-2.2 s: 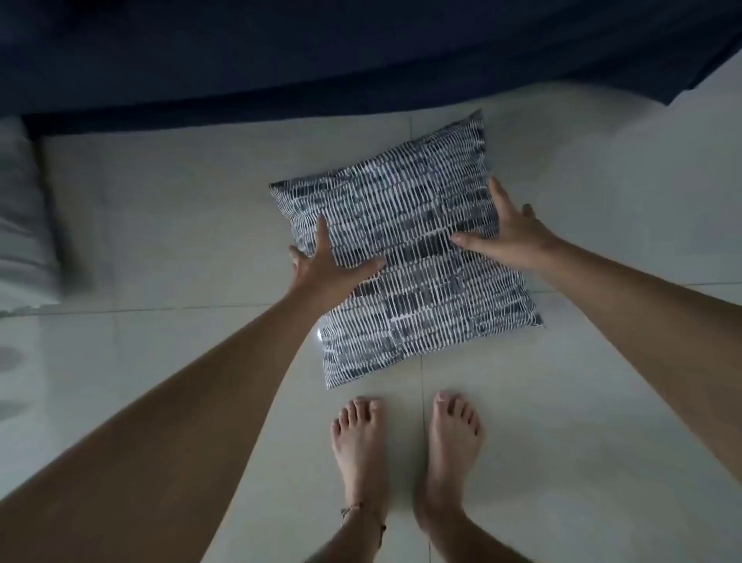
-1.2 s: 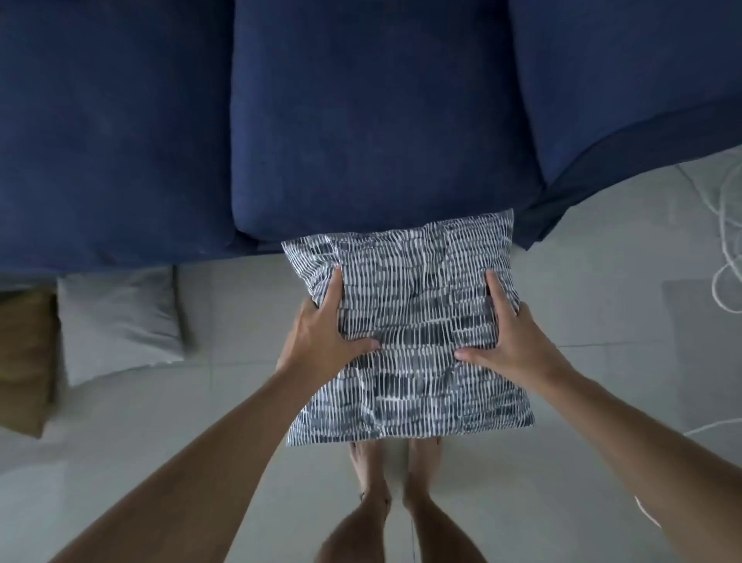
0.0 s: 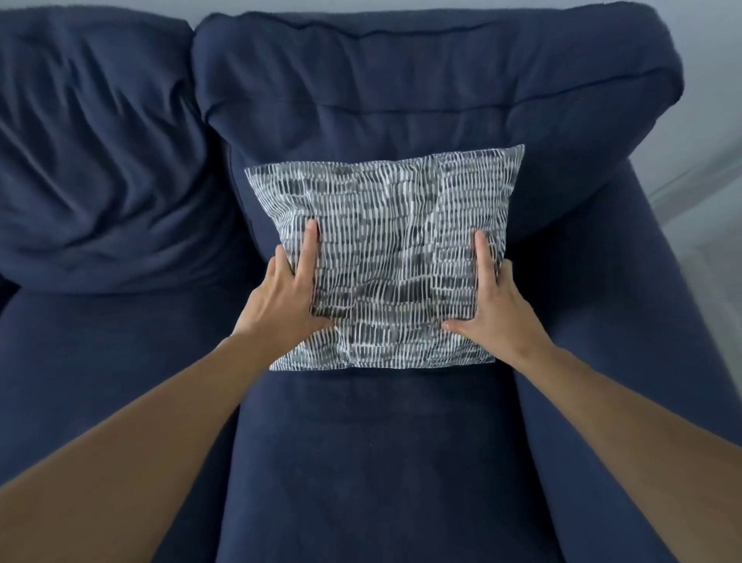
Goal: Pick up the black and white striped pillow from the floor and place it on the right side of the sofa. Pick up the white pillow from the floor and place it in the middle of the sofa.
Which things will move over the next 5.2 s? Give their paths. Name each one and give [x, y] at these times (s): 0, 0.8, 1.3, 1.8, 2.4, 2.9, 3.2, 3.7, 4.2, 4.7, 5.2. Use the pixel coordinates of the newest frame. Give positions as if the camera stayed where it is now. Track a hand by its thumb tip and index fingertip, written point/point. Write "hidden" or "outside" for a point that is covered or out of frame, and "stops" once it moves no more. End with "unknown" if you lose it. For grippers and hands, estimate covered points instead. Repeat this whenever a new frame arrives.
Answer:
black and white striped pillow: [388, 265] [402, 257] stops
white pillow: outside outside outside outside outside outside [100, 558] outside outside outside [16, 292]
left hand: [340, 326]/[307, 221] [284, 342]/[248, 258] [119, 514]/[83, 404] outside outside outside outside outside outside outside outside
right hand: [441, 324]/[481, 229] [408, 338]/[451, 257] [219, 499]/[280, 385] outside outside outside outside outside outside outside outside

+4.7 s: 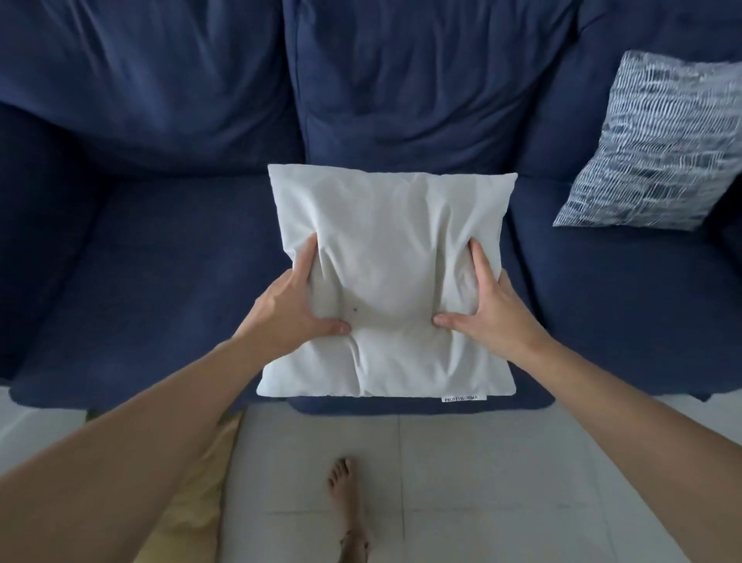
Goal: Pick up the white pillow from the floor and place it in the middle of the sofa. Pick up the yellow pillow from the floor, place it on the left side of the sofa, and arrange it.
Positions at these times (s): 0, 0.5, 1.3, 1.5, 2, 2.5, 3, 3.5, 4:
white pillow: [391, 284] [421, 157] [430, 137] [436, 143] stops
left hand: [353, 331]/[320, 229] [380, 200]/[363, 112] [393, 179]/[366, 117] [390, 185]/[355, 135] [342, 232]/[301, 190] [285, 327]/[240, 277] [199, 449]/[152, 384] [23, 557]/outside outside
right hand: [432, 318]/[475, 236] [457, 197]/[499, 125] [478, 184]/[504, 125] [479, 193]/[508, 135] [434, 236]/[471, 189] [387, 313]/[429, 253] [310, 418]/[354, 343] [145, 519]/[212, 432] outside/[87, 520]

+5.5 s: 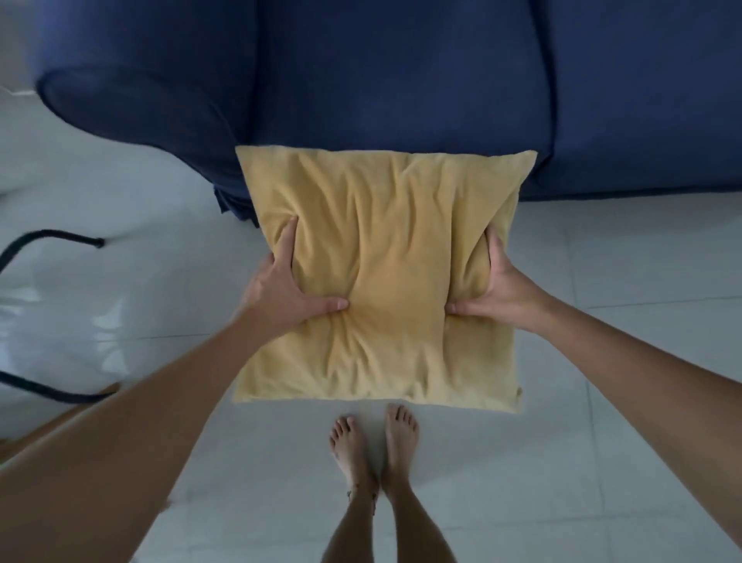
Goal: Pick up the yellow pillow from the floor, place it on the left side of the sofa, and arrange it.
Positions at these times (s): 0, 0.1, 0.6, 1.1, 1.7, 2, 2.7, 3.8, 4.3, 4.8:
yellow pillow: [385, 279] [390, 261] [394, 34] outside outside outside outside outside outside outside
left hand: [351, 303]/[291, 215] [355, 279]/[290, 181] outside outside outside outside outside outside outside outside
right hand: [439, 310]/[484, 214] [455, 286]/[506, 180] outside outside outside outside outside outside outside outside

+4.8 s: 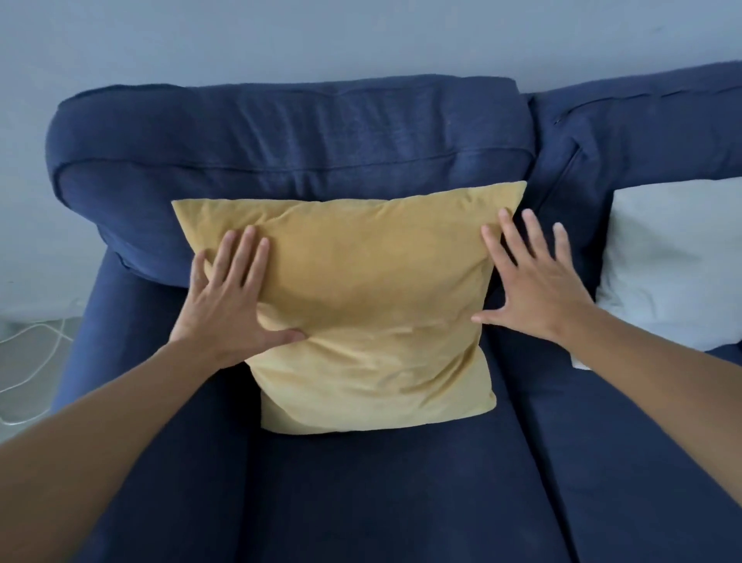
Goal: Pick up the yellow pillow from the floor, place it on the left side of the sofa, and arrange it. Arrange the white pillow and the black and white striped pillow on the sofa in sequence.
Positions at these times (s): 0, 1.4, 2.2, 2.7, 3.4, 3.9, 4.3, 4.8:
white pillow: [675, 265] [675, 265] [675, 265] [675, 265] [689, 251] [680, 249] stops
left hand: [307, 333]/[261, 241] outside [726, 290]/[701, 219] [658, 210]/[623, 174] [641, 171]/[628, 181] [726, 294]/[734, 233] [686, 284]/[651, 244] outside
right hand: [470, 318]/[491, 225] outside [726, 285]/[726, 210] outside outside outside/[737, 253] outside outside

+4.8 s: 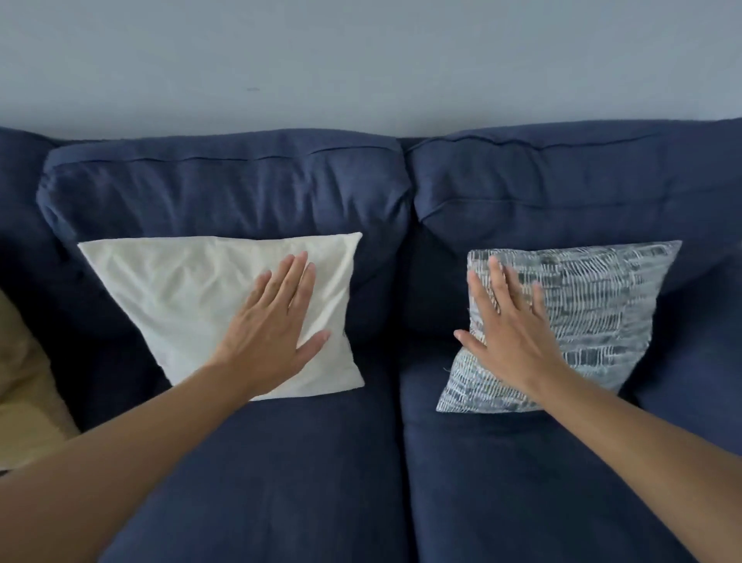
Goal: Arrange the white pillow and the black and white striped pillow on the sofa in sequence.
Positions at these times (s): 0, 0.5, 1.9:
left hand: [324, 327]/[306, 267] [549, 358]/[502, 289] [504, 251]/[495, 252]
right hand: [457, 328]/[477, 268] [598, 352]/[626, 281] [677, 248]/[667, 245]

